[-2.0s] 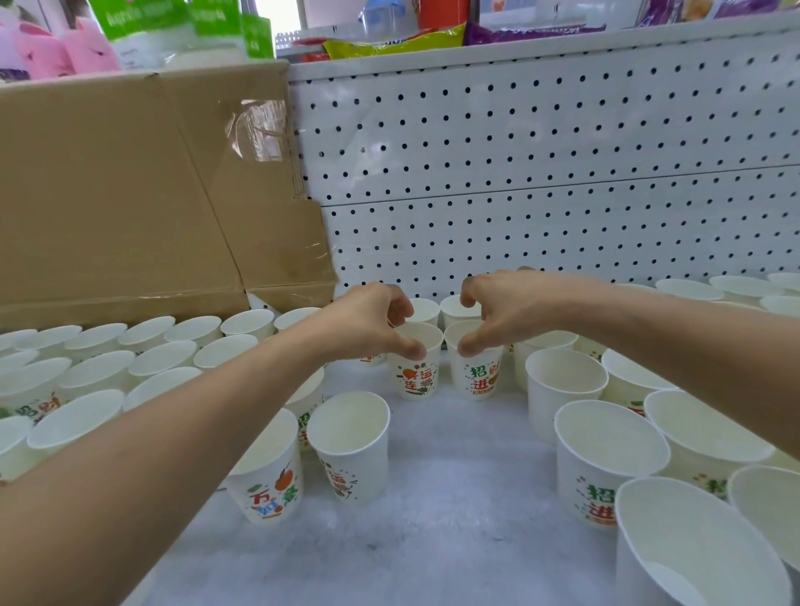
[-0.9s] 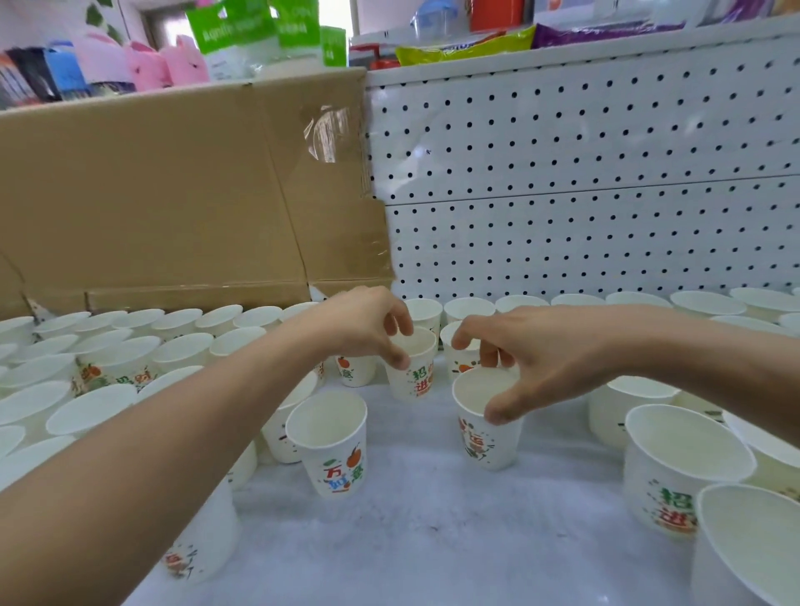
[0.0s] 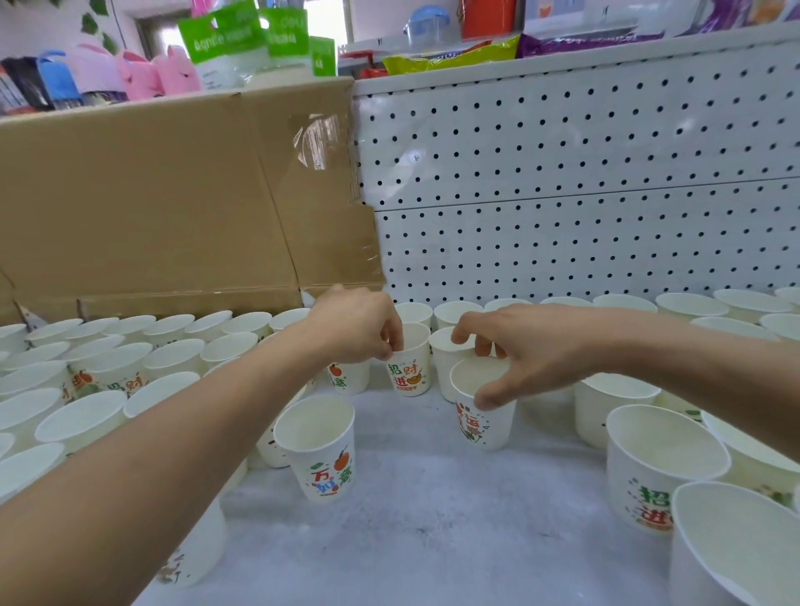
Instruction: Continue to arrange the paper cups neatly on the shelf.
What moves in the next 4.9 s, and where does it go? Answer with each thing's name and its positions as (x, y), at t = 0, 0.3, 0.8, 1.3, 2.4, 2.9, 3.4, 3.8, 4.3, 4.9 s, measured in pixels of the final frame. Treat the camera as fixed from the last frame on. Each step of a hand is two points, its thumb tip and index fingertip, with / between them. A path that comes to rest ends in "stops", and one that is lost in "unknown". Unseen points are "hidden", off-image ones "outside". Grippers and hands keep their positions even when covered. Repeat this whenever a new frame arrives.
paper cup with green and red lettering: hidden hidden (528, 368) (528, 368) (521, 356) stops
paper cup with blue lettering and persimmon: (318, 447) (318, 447) (318, 447) (318, 447) (318, 447) (323, 447) (394, 432) (454, 413) (460, 403) (460, 410)
paper cup with orange lettering: (484, 402) (483, 399) (486, 403) (486, 403) (486, 403) (486, 406) (513, 423) (531, 418) (535, 406) (536, 410)
left hand: (394, 346)/(398, 345) (395, 344)/(396, 344) (408, 354)/(405, 349) (402, 352)/(400, 348) (450, 340)/(458, 340) (349, 465)/(366, 382) (392, 457)/(429, 383) (479, 421)/(469, 346) (489, 400)/(461, 351) (481, 395)/(448, 344)
right hand: (468, 402)/(445, 337) (467, 400)/(447, 337) (478, 350)/(460, 356) (457, 350)/(445, 354) (534, 353)/(528, 359) (489, 398)/(461, 352) (513, 428)/(461, 368) (518, 417)/(493, 340) (516, 401)/(504, 338) (486, 393)/(469, 338)

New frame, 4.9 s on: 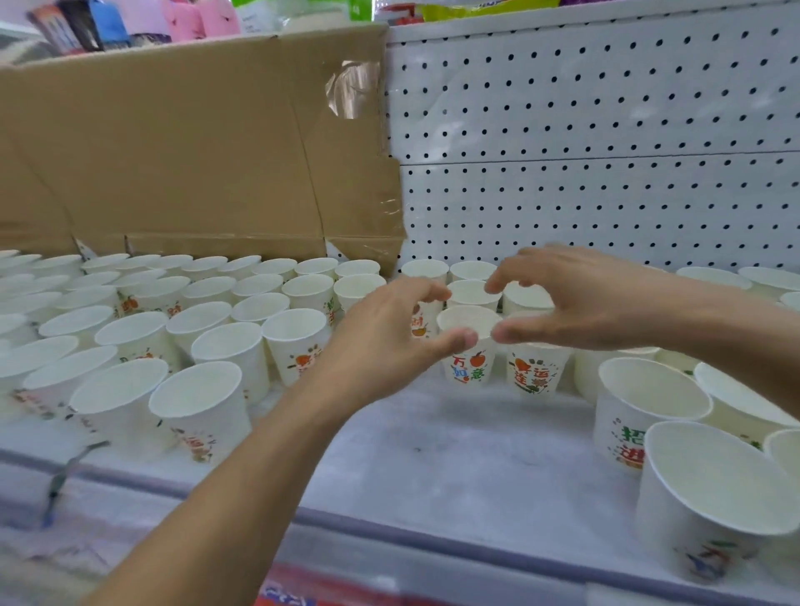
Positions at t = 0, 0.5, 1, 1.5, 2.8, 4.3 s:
paper cup with orange fruit print: (298, 344) (277, 349) (296, 341) (453, 312) (402, 440) (540, 409)
paper cup with green and red lettering: (232, 359) (217, 343) (222, 343) (374, 341) (396, 328) (396, 328)
paper cup with orange lettering: (201, 410) (201, 410) (201, 410) (201, 410) (202, 425) (454, 398)
left hand: (479, 334)/(455, 288) (236, 339)/(207, 320) (257, 348)/(227, 323) (404, 326)/(372, 312) (217, 439)/(237, 359) (187, 381)/(190, 344)
right hand: (485, 332)/(476, 285) (262, 336)/(286, 283) (276, 334)/(301, 277) (435, 301)/(467, 233) (380, 429)/(397, 341) (217, 412)/(231, 343)

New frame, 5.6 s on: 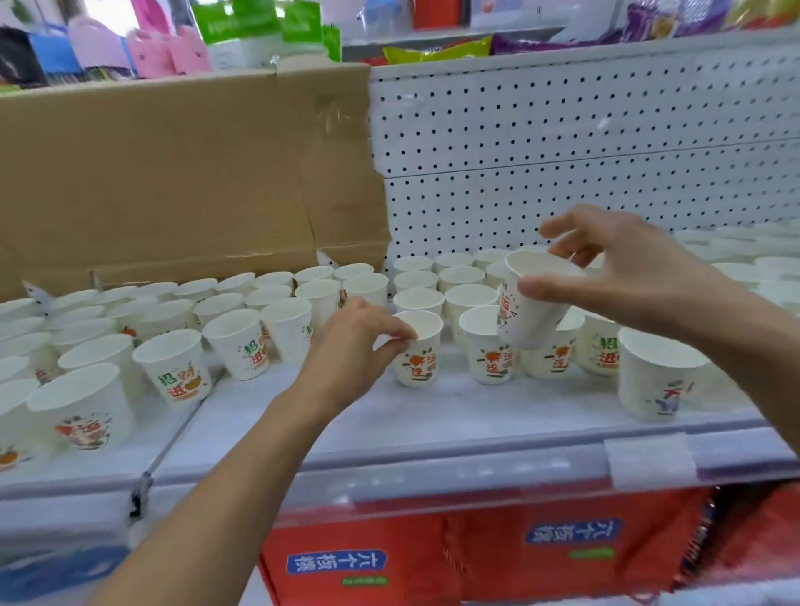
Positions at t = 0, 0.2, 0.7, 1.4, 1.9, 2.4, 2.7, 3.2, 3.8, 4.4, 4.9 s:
paper cup with orange fruit print: (535, 300) (567, 326) (583, 375) (575, 378) (585, 388) (585, 388) (585, 388) (585, 388) (585, 388) (585, 388) hidden
paper cup with orange lettering: (418, 347) (427, 349) (439, 350) (425, 348) (425, 348) (425, 348) (425, 348) (425, 348) (425, 348) (425, 348) hidden
paper cup with green and red lettering: (238, 344) (238, 344) (238, 344) (238, 344) (238, 344) (238, 344) (236, 341) (341, 365) (437, 393) stops
paper cup with green and red lettering: (289, 329) (289, 329) (289, 329) (289, 329) (289, 329) (289, 329) (286, 328) (398, 291) (506, 388) (517, 384) (517, 384)
left hand: (407, 341)/(417, 331) (415, 340)/(425, 330) (443, 350)/(442, 334) (564, 371)/(574, 362) (579, 381)/(583, 342) (228, 322)/(235, 309) (229, 327)/(243, 324) (322, 360)/(328, 353) (416, 392)/(427, 388) (380, 368)/(387, 343) (310, 308)/(318, 301)
right hand: (519, 282)/(533, 232) (553, 311)/(556, 256) (555, 363)/(571, 298) (609, 368)/(612, 379) (612, 380)/(597, 363) (322, 288)/(301, 287) (299, 303)/(289, 310) (408, 284)/(405, 284) (505, 383)/(508, 390) (469, 338)/(463, 331) (358, 303)/(358, 296)

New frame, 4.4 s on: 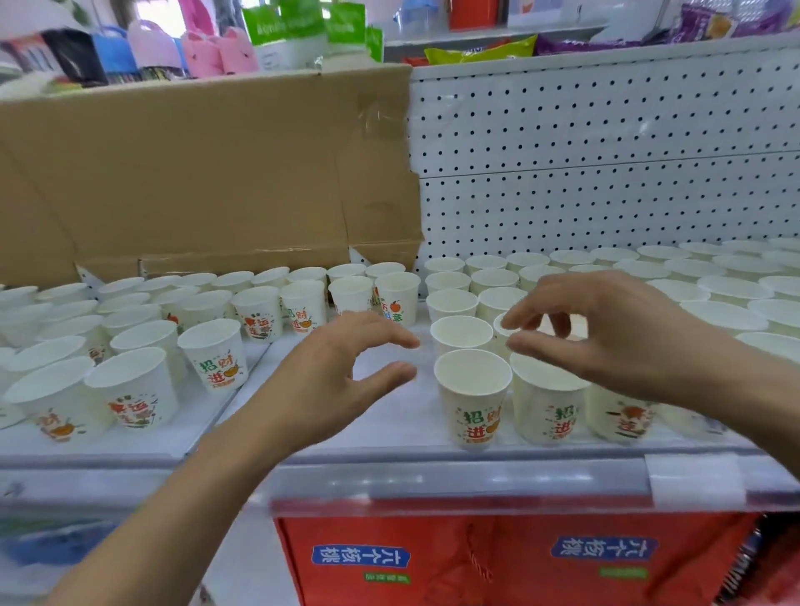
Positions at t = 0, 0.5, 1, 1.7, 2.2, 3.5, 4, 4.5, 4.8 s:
paper cup with green and red lettering: (351, 295) (354, 302) (331, 346) (331, 346) (331, 346) (340, 303) (343, 295) (333, 286) (333, 286)
paper cup with blue lettering and persimmon: (398, 299) (394, 302) (394, 351) (394, 351) (394, 351) (383, 303) (383, 293) (355, 282) (355, 282)
paper cup with orange lettering: (346, 271) (346, 271) (346, 271) (351, 279) (356, 281) (363, 270) stops
paper cup with blue lettering and persimmon: (385, 269) (385, 269) (385, 269) (392, 282) (399, 281) hidden (390, 266) stops
left hand: (417, 366)/(424, 341) (342, 303)/(350, 297) (331, 274)/(336, 274) (373, 266)/(334, 265) (376, 267)/(353, 255) (338, 313)/(363, 275) (355, 294)/(347, 269) (304, 268)/(300, 257) (268, 300)/(259, 272)
right hand: (510, 340)/(502, 333) (389, 301)/(390, 294) (351, 283)/(361, 286) (377, 275)/(390, 257) (383, 271)/(390, 269) (382, 310)/(362, 270) (378, 292)/(385, 259) (338, 270)/(340, 253) (277, 289)/(290, 263)

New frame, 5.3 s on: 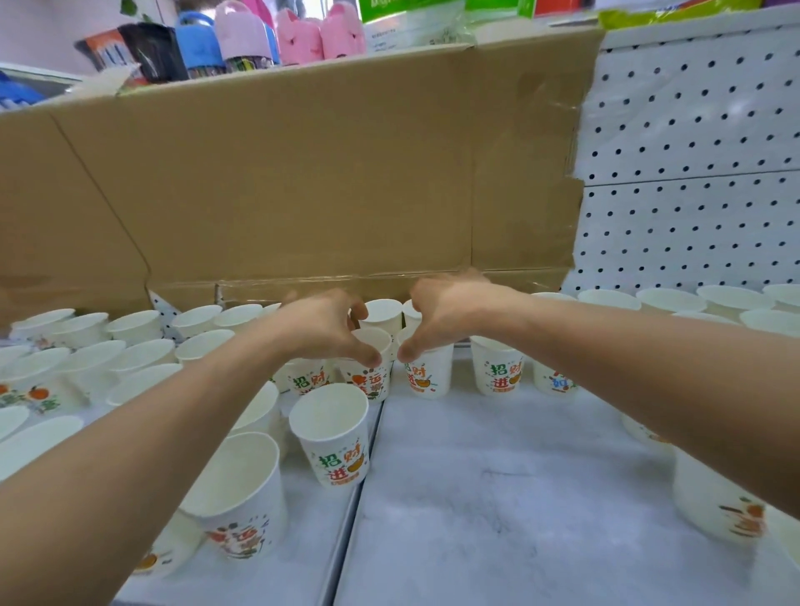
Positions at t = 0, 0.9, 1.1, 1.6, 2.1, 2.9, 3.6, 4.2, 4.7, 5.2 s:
paper cup with green and red lettering: (332, 434) (332, 434) (332, 434) (332, 434) (330, 439) (600, 419) (629, 471) (630, 454) stops
paper cup with orange lettering: (366, 365) (508, 408) (516, 401) (523, 391) stops
paper cup with green and red lettering: (428, 365) (587, 404) (592, 403) (621, 410) stops
paper cup with orange lettering: (236, 495) (236, 495) (236, 495) (236, 495) (237, 499) (474, 465) (531, 463) (530, 443) stops
paper cup with green and red lettering: (162, 547) (162, 547) (162, 547) (162, 547) (162, 547) (162, 547) (162, 547) (162, 547) (127, 522) (211, 514)
paper cup with green and red lettering: hidden hidden hidden (242, 425) (242, 425) (242, 425) (242, 425) (235, 434) (230, 440) (326, 445)
left hand: (384, 358)/(367, 315) (545, 398)/(512, 331) (550, 399)/(513, 337) (541, 399)/(504, 362) (266, 502)/(232, 409) (512, 471)/(464, 387) (580, 466)/(515, 380) (312, 487)/(288, 438) (141, 512)/(86, 445) (221, 509)/(177, 433)
right hand: (400, 355)/(428, 324) (577, 408)/(552, 330) (582, 412)/(557, 336) (547, 417)/(528, 352) (310, 448)/(326, 366) (583, 433)/(577, 328) (597, 469)/(624, 379) (332, 478)/(332, 416) (175, 442)/(233, 357) (294, 450)/(312, 339)

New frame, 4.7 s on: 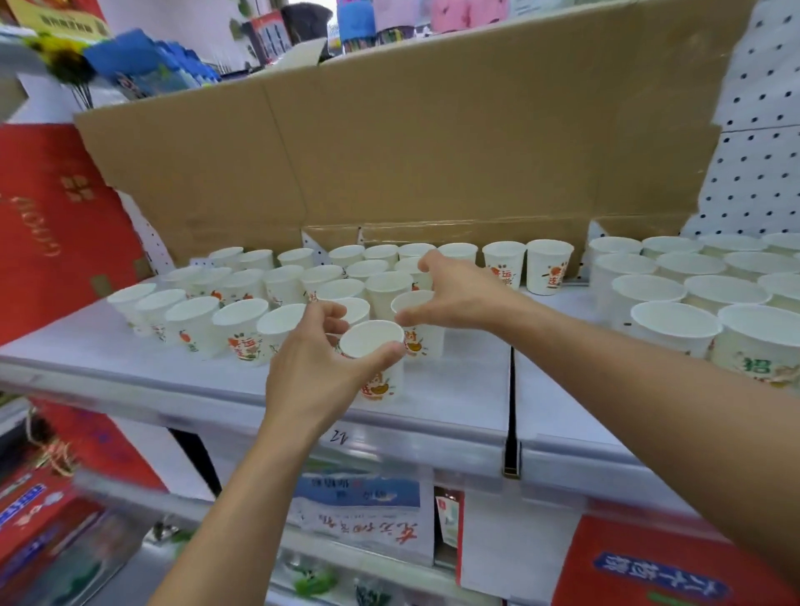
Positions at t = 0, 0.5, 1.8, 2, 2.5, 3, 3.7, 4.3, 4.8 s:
paper cup with green and red lettering: (374, 360) (437, 355) (703, 403) (704, 400) (694, 398) (711, 393) stops
paper cup with green and red lettering: (419, 325) (535, 303) outside outside outside outside hidden hidden hidden
paper cup with orange lettering: (504, 262) (504, 262) (504, 262) (504, 262) (504, 262) (504, 262) (505, 261) (507, 244) (507, 244)
paper cup with green and red lettering: (456, 286) (456, 286) (456, 286) (456, 286) (456, 286) (456, 286) (456, 286) (456, 286) (484, 261)
left hand: (404, 341)/(347, 308) (470, 335)/(418, 297) (784, 409)/(747, 393) (757, 401)/(762, 390) (754, 411)/(748, 397) (588, 289)/(582, 280) (503, 251)/(515, 247) (457, 236)/(457, 242) (412, 273)/(416, 271)
right hand: (394, 315)/(418, 265) (527, 295)/(522, 232) outside outside outside (745, 286)/(718, 279) (560, 252)/(571, 254) (501, 260)/(487, 248) (501, 235)/(498, 242)

